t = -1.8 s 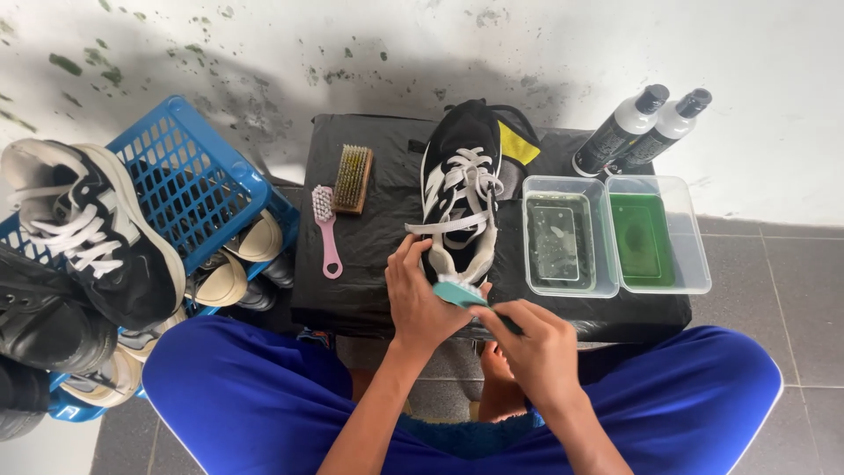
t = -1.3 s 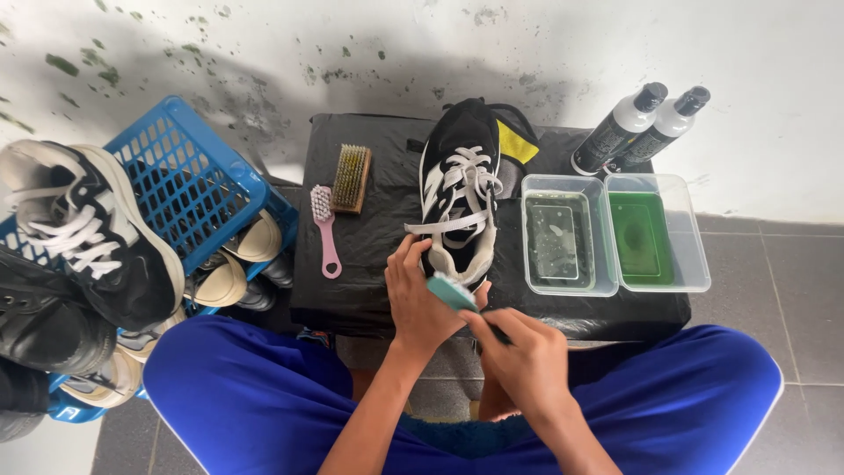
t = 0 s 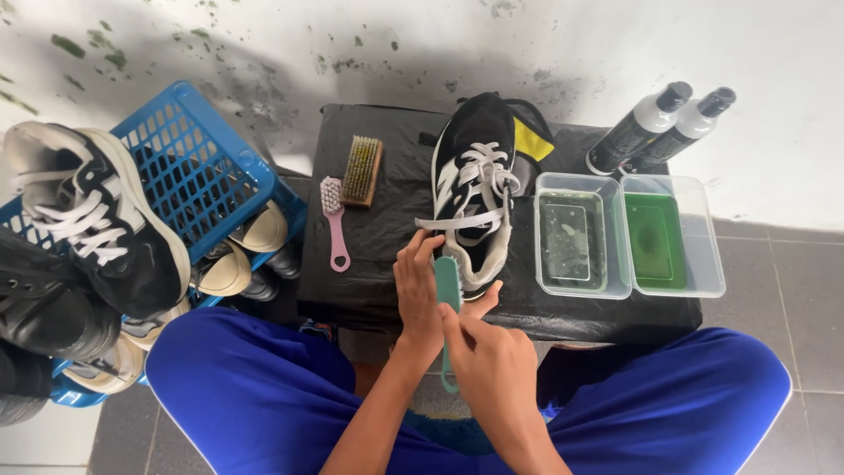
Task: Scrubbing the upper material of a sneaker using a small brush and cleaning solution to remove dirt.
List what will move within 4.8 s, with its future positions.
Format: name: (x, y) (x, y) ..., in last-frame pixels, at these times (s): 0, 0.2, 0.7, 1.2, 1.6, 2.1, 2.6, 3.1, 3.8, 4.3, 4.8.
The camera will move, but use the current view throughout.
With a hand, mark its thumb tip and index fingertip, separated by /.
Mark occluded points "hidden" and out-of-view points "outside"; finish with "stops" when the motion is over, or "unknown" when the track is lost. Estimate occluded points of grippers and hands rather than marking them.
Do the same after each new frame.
teal scrub brush: (448, 321) (443, 283) (446, 293) (445, 287) (450, 294) (449, 281) (447, 295) (450, 292) (472, 307) (485, 307) (501, 313)
left hand: (493, 284)/(444, 235) (459, 270)/(444, 240) (461, 272)/(440, 242) (463, 266)/(447, 244) (461, 274)/(442, 243) (463, 272)/(441, 242) (461, 271)/(440, 240) (458, 269)/(441, 237) (494, 282)/(439, 236) stops
right hand: (448, 315)/(462, 350) (443, 272)/(459, 317) (448, 280)/(461, 328) (440, 276)/(455, 326) (451, 286)/(465, 326) (448, 271)/(464, 314) (445, 285)/(458, 332) (450, 287)/(465, 322) (471, 316)/(485, 343) (484, 321)/(509, 331) (500, 322)/(525, 329)

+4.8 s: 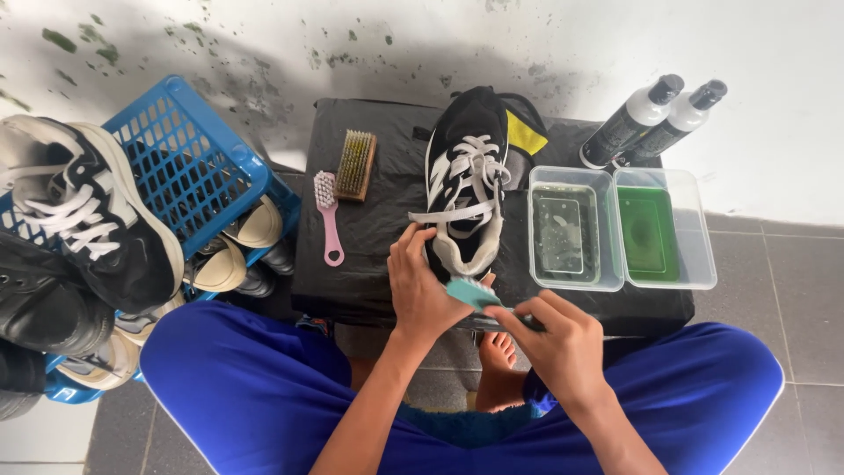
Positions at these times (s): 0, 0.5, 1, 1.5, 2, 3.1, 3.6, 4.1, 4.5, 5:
teal scrub brush: (493, 303) (498, 296) (514, 264) (528, 245) (526, 244) (509, 273) (514, 272) (492, 284) (513, 277) (511, 277)
right hand: (493, 313)/(518, 319) (499, 291)/(529, 295) (518, 261)/(541, 248) (521, 251)/(538, 229) (523, 251)/(538, 232) (512, 278)/(527, 264) (519, 274)/(538, 265) (494, 288)/(507, 276) (519, 277)/(537, 268) (519, 279)/(537, 265)

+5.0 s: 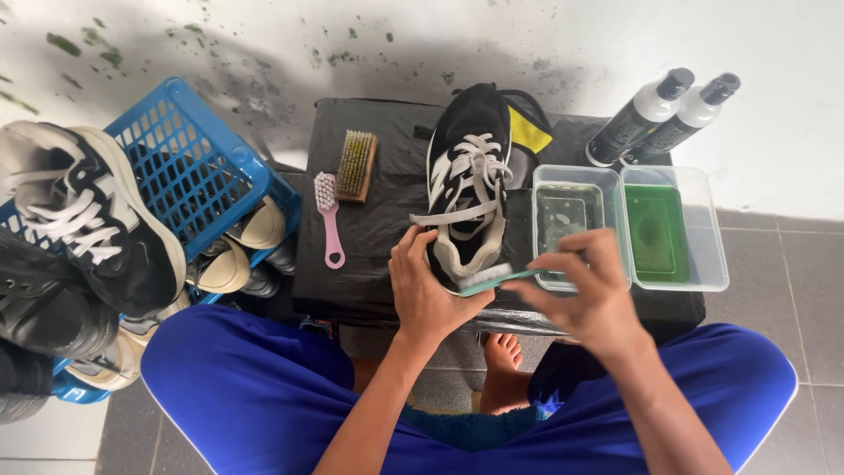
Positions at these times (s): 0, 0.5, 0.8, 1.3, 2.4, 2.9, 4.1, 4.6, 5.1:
black and white sneaker: (468, 183) (473, 182) (471, 181) (471, 186) (478, 188) (476, 187) (475, 191) (475, 187) (480, 195)
teal scrub brush: (509, 277) (493, 287) (496, 283) (532, 252) (527, 246) (487, 264) (522, 242) (475, 272) (510, 260)
right hand: (517, 280)/(535, 266) (502, 286)/(516, 275) (496, 286)/(515, 273) (529, 254)/(552, 235) (519, 255)/(541, 238) (489, 272)/(515, 255) (517, 248)/(543, 237) (477, 277)/(505, 260) (505, 266)/(533, 251)

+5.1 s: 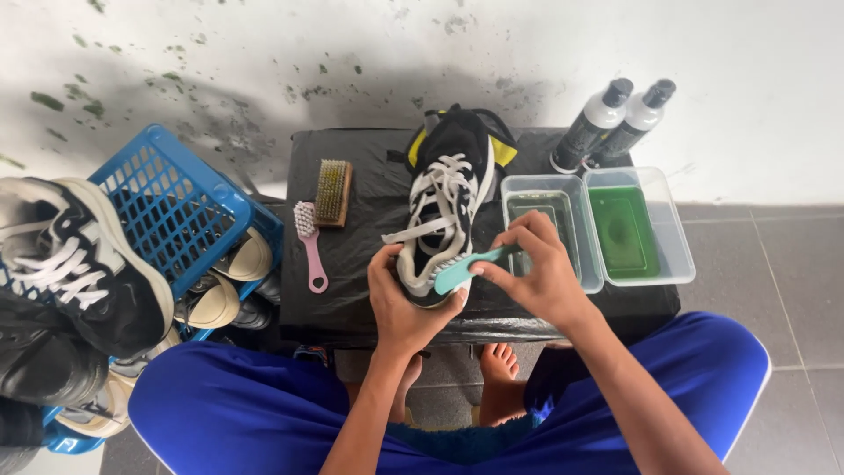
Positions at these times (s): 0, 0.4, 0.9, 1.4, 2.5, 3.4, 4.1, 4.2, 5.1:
teal scrub brush: (476, 263) (470, 269) (461, 270) (502, 245) (507, 235) (485, 224) (483, 227) (468, 253) (528, 239)
left hand: (463, 289)/(402, 244) (461, 290)/(402, 243) (459, 289)/(397, 243) (458, 292)/(397, 243) (453, 289)/(387, 239) (445, 290)/(383, 239) (446, 291)/(386, 240) (446, 292)/(385, 242) (446, 295)/(397, 247)
right hand: (472, 269)/(497, 253) (468, 274)/(493, 261) (460, 275)/(485, 257) (495, 250)/(517, 238) (500, 236)/(525, 228) (479, 223)/(504, 221) (476, 228)/(500, 228) (464, 255)/(484, 253) (523, 241)/(544, 256)

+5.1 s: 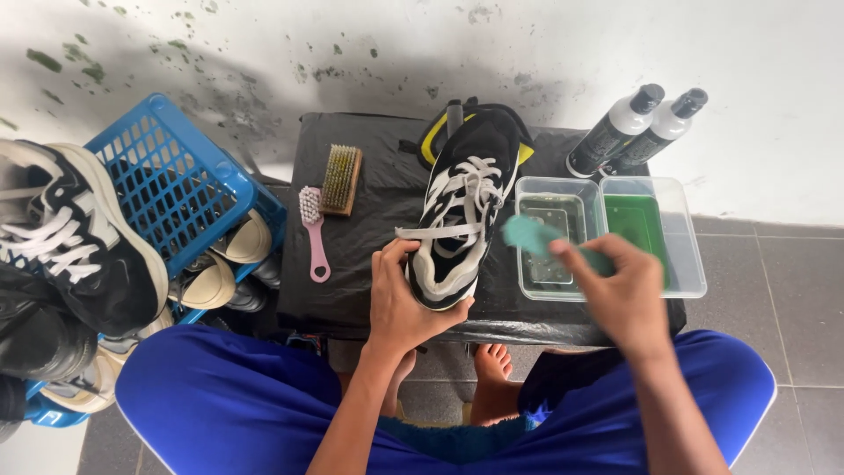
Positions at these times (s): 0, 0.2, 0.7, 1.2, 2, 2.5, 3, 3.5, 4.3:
teal scrub brush: (557, 247) (584, 250) (593, 243) (518, 281) (514, 275) (515, 280) (514, 270) (515, 278) (504, 286)
right hand: (552, 249)/(571, 266) (582, 246)/(622, 254) (592, 242)/(628, 254) (514, 287)/(534, 288) (509, 275)/(533, 283) (506, 286)/(528, 290) (507, 273)/(533, 279) (506, 283)/(531, 288) (502, 288)/(521, 297)

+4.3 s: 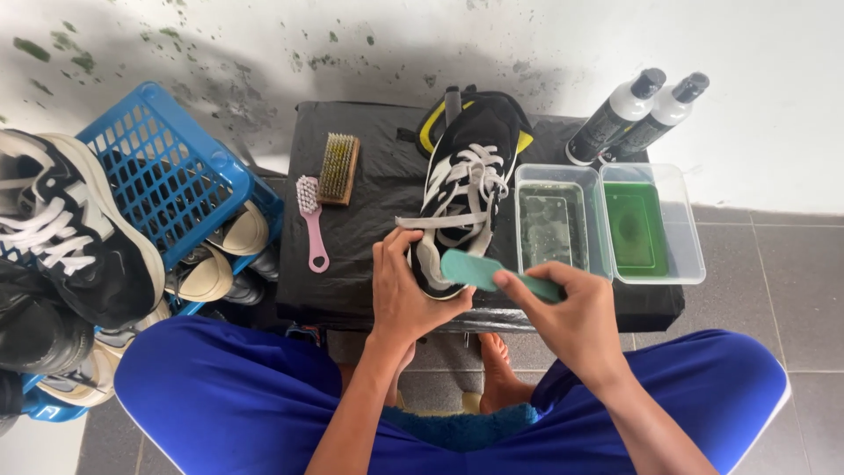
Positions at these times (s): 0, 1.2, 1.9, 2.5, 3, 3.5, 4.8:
teal scrub brush: (501, 277) (500, 280) (519, 255) (540, 254) (588, 236) (537, 258) (549, 252)
right hand: (500, 279)/(519, 288) (497, 283)/(517, 292) (515, 259)/(541, 268) (538, 252)/(568, 258) (587, 235)/(619, 242) (529, 260)/(554, 259) (550, 254)/(571, 269)

